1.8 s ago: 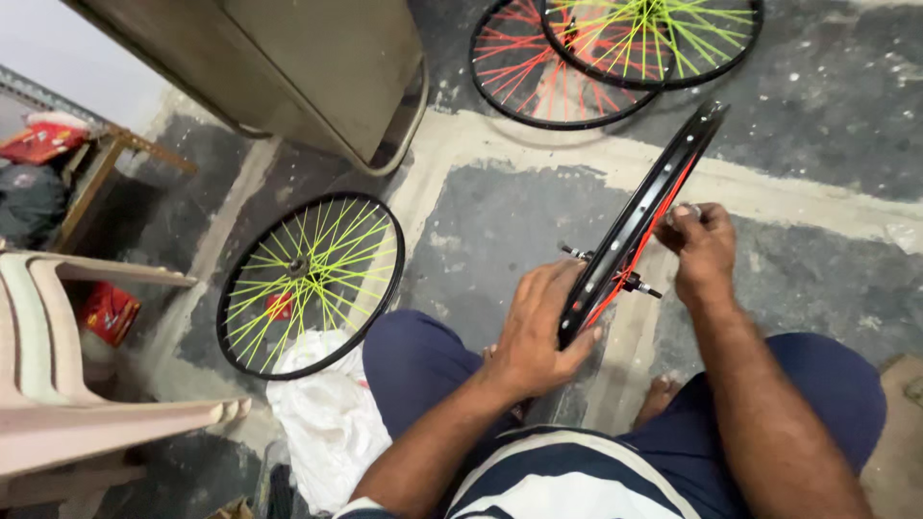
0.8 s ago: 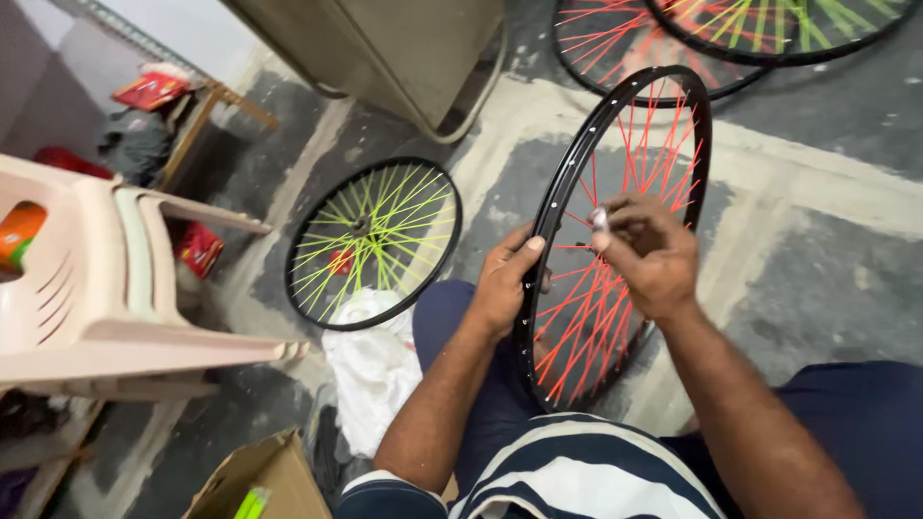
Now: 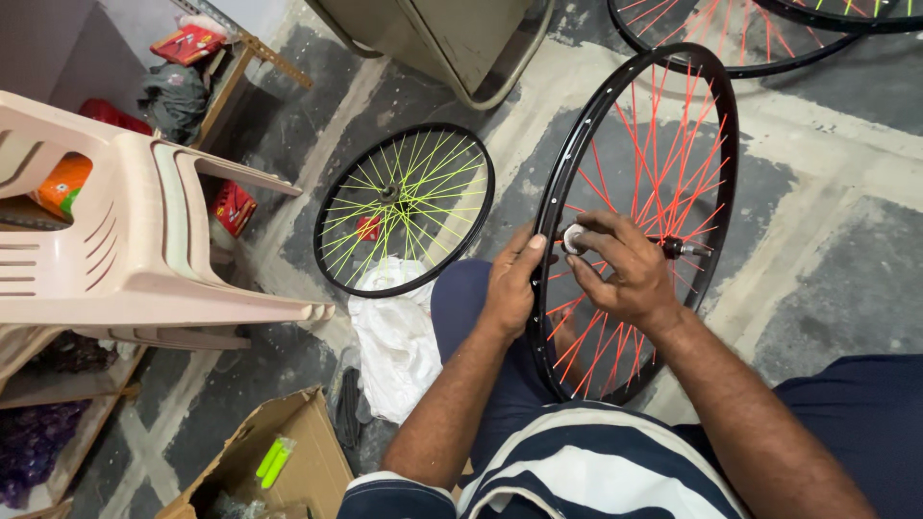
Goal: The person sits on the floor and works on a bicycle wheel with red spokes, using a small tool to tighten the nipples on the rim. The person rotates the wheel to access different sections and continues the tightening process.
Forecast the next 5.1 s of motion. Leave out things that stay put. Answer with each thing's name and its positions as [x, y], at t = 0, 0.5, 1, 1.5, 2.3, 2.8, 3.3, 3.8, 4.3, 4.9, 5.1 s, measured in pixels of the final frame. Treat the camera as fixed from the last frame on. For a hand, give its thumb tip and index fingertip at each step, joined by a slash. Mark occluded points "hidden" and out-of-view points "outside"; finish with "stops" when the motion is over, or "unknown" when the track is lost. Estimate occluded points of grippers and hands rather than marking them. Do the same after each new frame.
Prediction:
black bicycle wheel with red spokes: [637, 238] [637, 234] [599, 230] [590, 232] [607, 232] [624, 235] stops
small round metal spoke wrench: [574, 238] [574, 249] [591, 252] [594, 265] [608, 270] [616, 274] [623, 272] [630, 271] [637, 271] [631, 280] [631, 263]
left hand: [538, 240]/[553, 219] [550, 242]/[562, 211] [586, 288]/[542, 208] [585, 296]/[541, 211] [600, 297]/[556, 212] [604, 300]/[567, 215] [616, 302]/[573, 212] [612, 300]/[567, 206] [613, 303]/[572, 208] [618, 308]/[575, 211] [613, 301]/[574, 209]
right hand: [571, 257]/[577, 233] [596, 259]/[583, 243] [582, 256]/[601, 245] [577, 276]/[575, 238] [616, 282]/[619, 270] [609, 275]/[620, 265] [598, 281]/[603, 244] [632, 288]/[631, 258] [622, 273]/[644, 250] [635, 286]/[634, 265] [617, 284]/[617, 237]

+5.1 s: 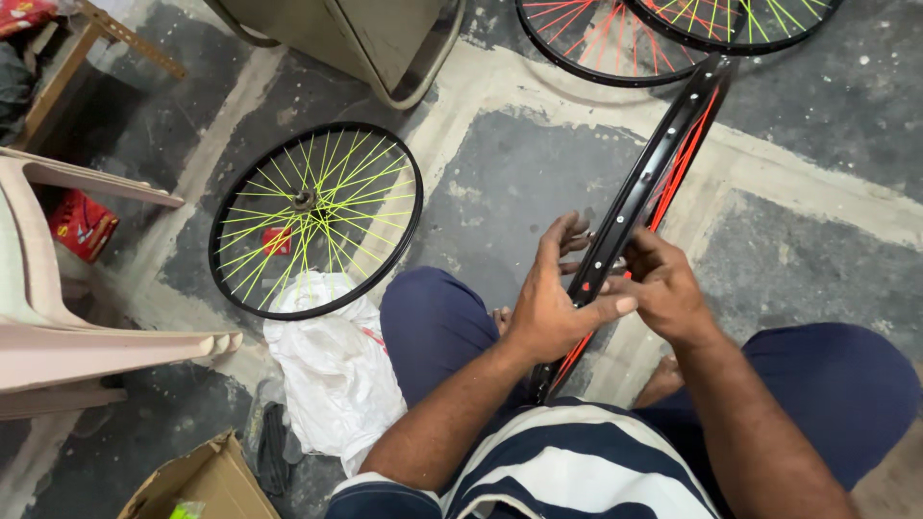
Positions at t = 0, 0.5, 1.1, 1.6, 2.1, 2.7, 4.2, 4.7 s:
small round metal spoke wrench: [620, 265] hidden hidden hidden hidden hidden [644, 237] [677, 238]
left hand: [628, 306]/[569, 214] [630, 311]/[571, 216] [633, 310]/[580, 216] [634, 314]/[579, 214] [632, 317]/[579, 218] [638, 307]/[583, 210] [584, 251]/[592, 213] [565, 258]/[604, 248]
right hand: [609, 286]/[604, 240] [624, 257]/[621, 234] [625, 259]/[610, 259] [620, 268]/[604, 262] [618, 286]/[611, 259] [631, 272]/[612, 260] [646, 258]/[652, 238] [679, 259]/[686, 241]

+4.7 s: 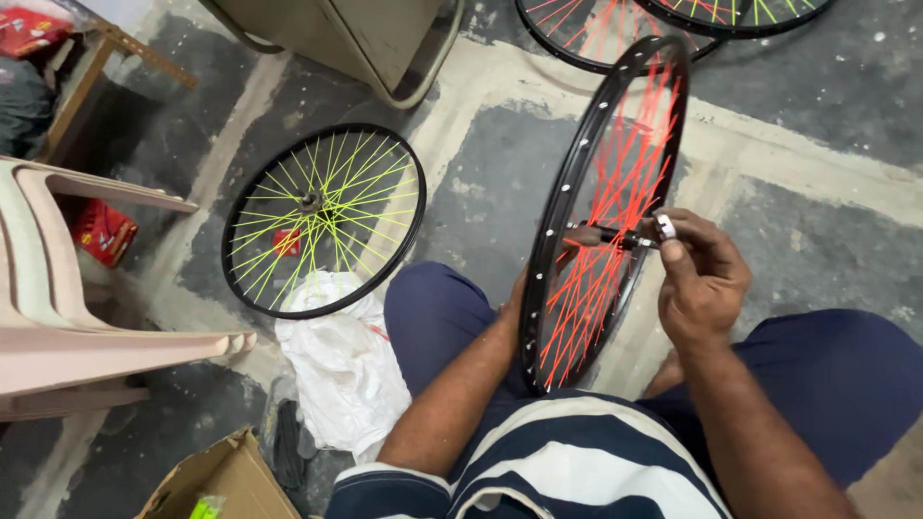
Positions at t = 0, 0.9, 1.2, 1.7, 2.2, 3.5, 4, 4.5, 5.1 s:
black bicycle wheel with red spokes: [607, 231] [602, 230] [609, 236] [613, 239] [618, 236] [624, 235] [623, 244] [622, 245] [628, 242]
small round metal spoke wrench: [665, 226] [570, 260] [574, 269] [577, 288] [590, 273] [593, 280] [594, 281] [586, 293] [608, 278]
left hand: [555, 250]/[597, 238] [552, 259]/[587, 269] [555, 257]/[588, 272] [549, 258]/[582, 277] [548, 252]/[590, 282] [552, 249]/[584, 285] [552, 255]/[589, 288] [555, 257]/[593, 283] [565, 256]/[604, 280]
right hand: [668, 247]/[675, 229] [582, 260]/[569, 248] [543, 270]/[544, 248] [573, 289]/[577, 268] [600, 275]/[595, 262] [596, 284]/[593, 268] [576, 299]/[576, 257] [589, 302]/[582, 267] [583, 290]/[589, 260]

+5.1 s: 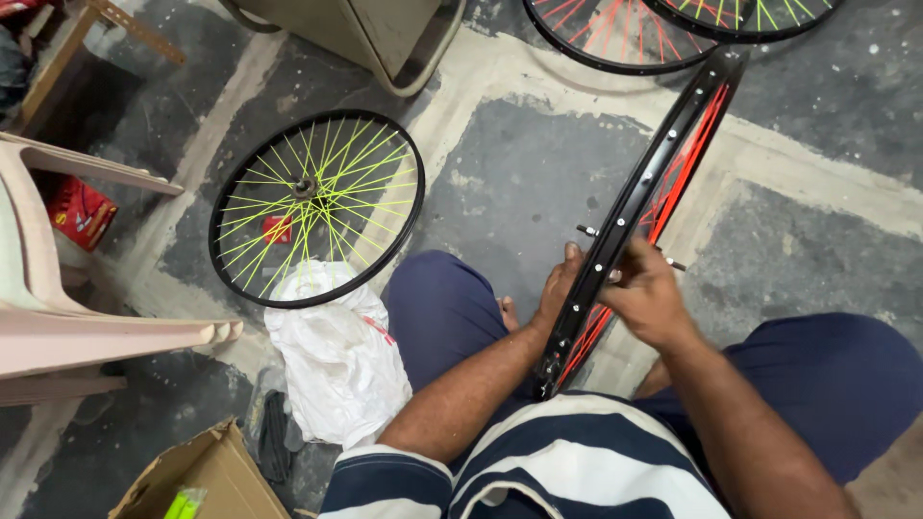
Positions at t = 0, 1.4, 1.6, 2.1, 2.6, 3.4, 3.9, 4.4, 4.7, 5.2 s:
black bicycle wheel with red spokes: [632, 241] [638, 249] [652, 241] [653, 231] [645, 235] [640, 237] [640, 241] [636, 239] [632, 242] [630, 245]
small round metal spoke wrench: [614, 275] [658, 236] [616, 260] [622, 263] [617, 258] [621, 267] [618, 279] [613, 288] [611, 274] [605, 276]
left hand: [569, 253]/[606, 278] [624, 214]/[629, 180] [610, 270]/[602, 218] [616, 287]/[600, 249] [560, 242]/[587, 223] [565, 243]/[619, 248] [568, 245]/[618, 247] [562, 245]/[622, 249] [567, 251]/[607, 253] [554, 243]/[601, 257]
right hand: [590, 287]/[596, 257] [659, 255]/[662, 237] [623, 270]/[625, 249] [601, 260]/[609, 231] [624, 265]/[624, 246] [625, 258]/[614, 260] [585, 270]/[588, 248] [614, 294]/[626, 270] [574, 272]/[575, 252] [574, 279]/[576, 251]

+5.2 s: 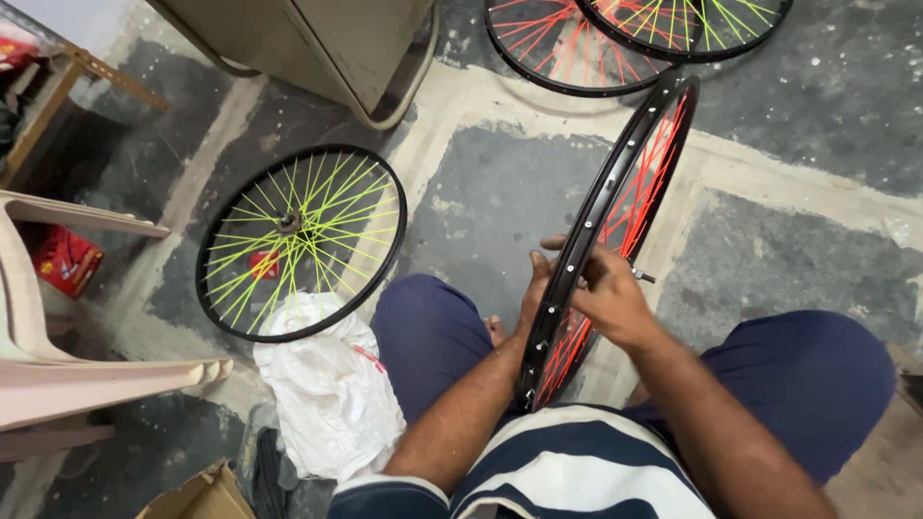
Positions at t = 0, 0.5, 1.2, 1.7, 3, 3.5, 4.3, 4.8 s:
small round metal spoke wrench: [581, 284] [578, 291] [592, 282] [595, 284] [657, 249] [604, 252] [609, 257] [615, 257]
left hand: [533, 255]/[579, 266] [535, 257]/[586, 257] [565, 266]/[595, 274] [547, 254]/[595, 268] [556, 227]/[608, 237] [548, 249]/[590, 259] [548, 256]/[600, 261] [555, 253]/[603, 254]
right hand: [552, 288]/[552, 261] [571, 287]/[569, 256] [568, 291]/[572, 250] [561, 288]/[561, 259] [673, 263]/[669, 251] [613, 266]/[613, 255] [596, 269]/[583, 242] [617, 259]/[600, 228]

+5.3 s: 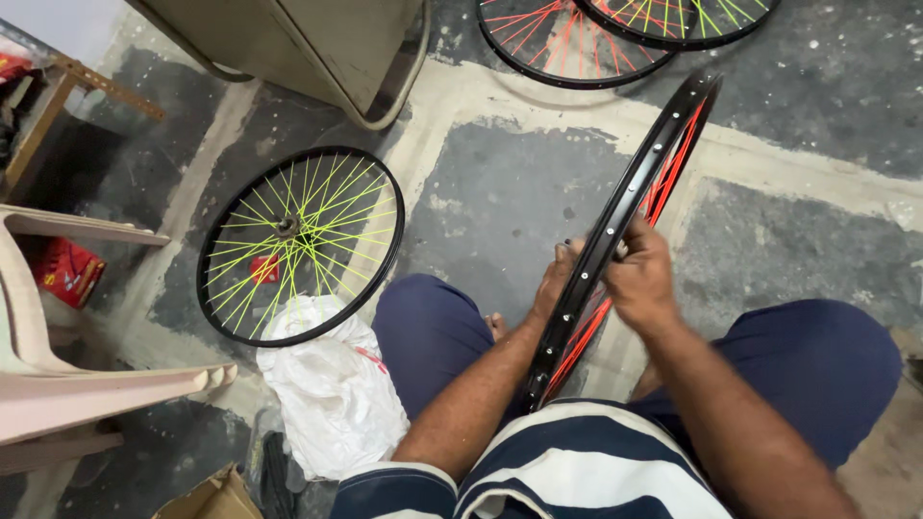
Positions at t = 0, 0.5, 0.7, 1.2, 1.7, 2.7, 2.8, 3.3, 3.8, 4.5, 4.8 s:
left hand: [558, 246]/[598, 266] [555, 244]/[601, 255] [548, 248]/[599, 249] [559, 245]/[602, 255] [556, 251]/[603, 249] [545, 250]/[596, 253] [554, 241]/[601, 258] [554, 247]/[602, 264] [552, 245]/[604, 248] [556, 245]/[606, 256] [551, 249]/[602, 243]
right hand: [585, 248]/[594, 223] [584, 247]/[597, 231] [606, 262]/[606, 230] [626, 257]/[627, 248] [593, 250]/[605, 242] [597, 263]/[592, 226] [616, 262]/[608, 238] [616, 278]/[597, 233] [616, 268]/[625, 247] [597, 247]/[626, 247] [626, 253]/[624, 239]

